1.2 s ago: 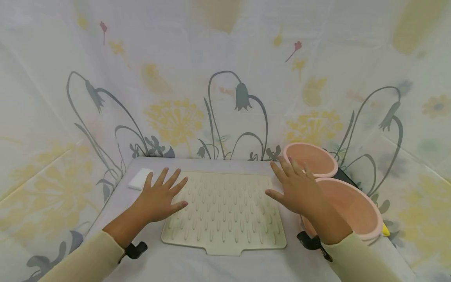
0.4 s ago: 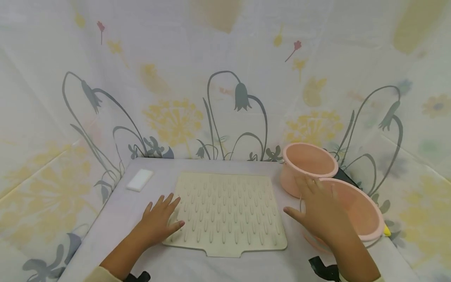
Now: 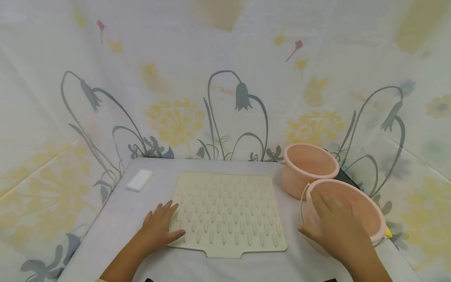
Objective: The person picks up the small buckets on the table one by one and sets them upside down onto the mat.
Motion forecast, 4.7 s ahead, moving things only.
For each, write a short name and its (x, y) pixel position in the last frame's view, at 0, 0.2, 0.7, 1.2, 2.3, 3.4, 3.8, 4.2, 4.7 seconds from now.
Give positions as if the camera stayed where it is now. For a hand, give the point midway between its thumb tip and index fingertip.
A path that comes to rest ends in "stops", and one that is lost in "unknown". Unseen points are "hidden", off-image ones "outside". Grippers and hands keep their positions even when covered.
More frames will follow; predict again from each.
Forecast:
small pink bucket with gray handle: (343, 215) (343, 215) (343, 215) (342, 215) (329, 215) (286, 201) (273, 197) (262, 195) (246, 192)
left hand: (184, 216) (183, 218) (182, 224) (180, 229) (179, 229) unknown
right hand: (303, 207) (311, 216) (321, 235) (329, 238) (324, 238) (290, 220) (283, 215) (274, 212) (260, 206)

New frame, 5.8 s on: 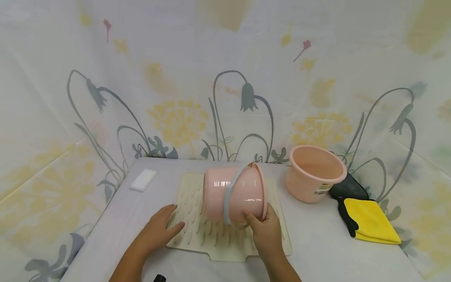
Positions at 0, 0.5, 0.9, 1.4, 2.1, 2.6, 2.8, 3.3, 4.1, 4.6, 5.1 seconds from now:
small pink bucket with gray handle: (235, 194) (236, 196) (234, 196) (233, 197) (226, 196) (215, 193) (213, 192) (207, 190) (195, 185) (190, 179) (189, 186)
left hand: (184, 213) (204, 188) (214, 185) (212, 184) (206, 183) (194, 180) (193, 180) (186, 177) (176, 169) (175, 162) (184, 167)
right hand: (249, 203) (249, 204) (249, 205) (246, 207) (244, 214) (265, 221) (272, 231) (275, 241) stops

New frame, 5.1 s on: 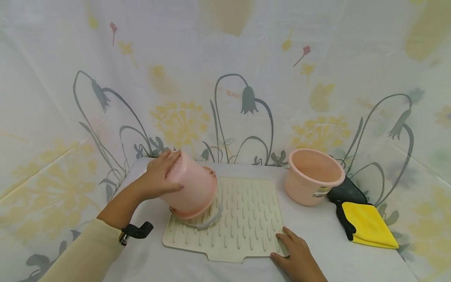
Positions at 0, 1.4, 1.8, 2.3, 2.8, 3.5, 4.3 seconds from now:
small pink bucket with gray handle: (189, 186) (199, 194) stops
left hand: (184, 167) (214, 179) (214, 179) (208, 179) (189, 186) (178, 223) (180, 234)

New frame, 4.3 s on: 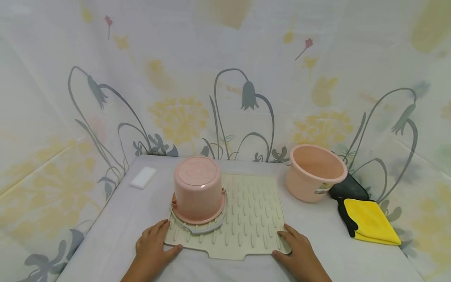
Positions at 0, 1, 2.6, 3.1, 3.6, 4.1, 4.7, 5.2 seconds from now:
small pink bucket with gray handle: (315, 173) (315, 173) (315, 172) (315, 172) (316, 172) (313, 174) (300, 178) (297, 182)
right hand: (274, 242) (293, 203) (293, 174) (295, 178) (300, 177) (302, 176) (308, 174) (317, 183)

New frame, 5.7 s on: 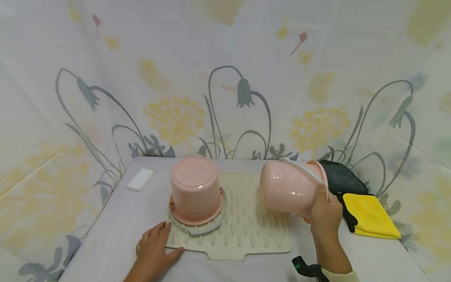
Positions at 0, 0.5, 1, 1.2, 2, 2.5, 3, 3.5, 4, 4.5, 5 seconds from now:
small pink bucket with gray handle: (293, 188) (291, 192) (290, 196) (290, 198) (280, 204) (275, 201) (269, 191) (264, 176) (258, 172) (256, 174) (251, 182)
left hand: (181, 234) (202, 231) (244, 213) (250, 201) (255, 185) (251, 185) (244, 175) (244, 159) (246, 151) (257, 160) (263, 168)
right hand: (320, 185) (316, 194) (316, 198) (318, 199) (309, 210) (303, 205) (307, 215) (288, 231) (282, 238) (281, 241) (281, 243)

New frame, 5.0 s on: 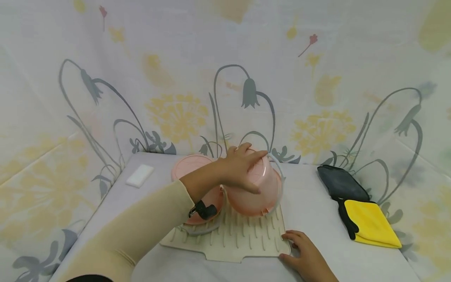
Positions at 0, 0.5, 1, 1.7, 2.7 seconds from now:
left hand: (266, 170) (272, 177) (274, 177) (272, 171) (273, 171)

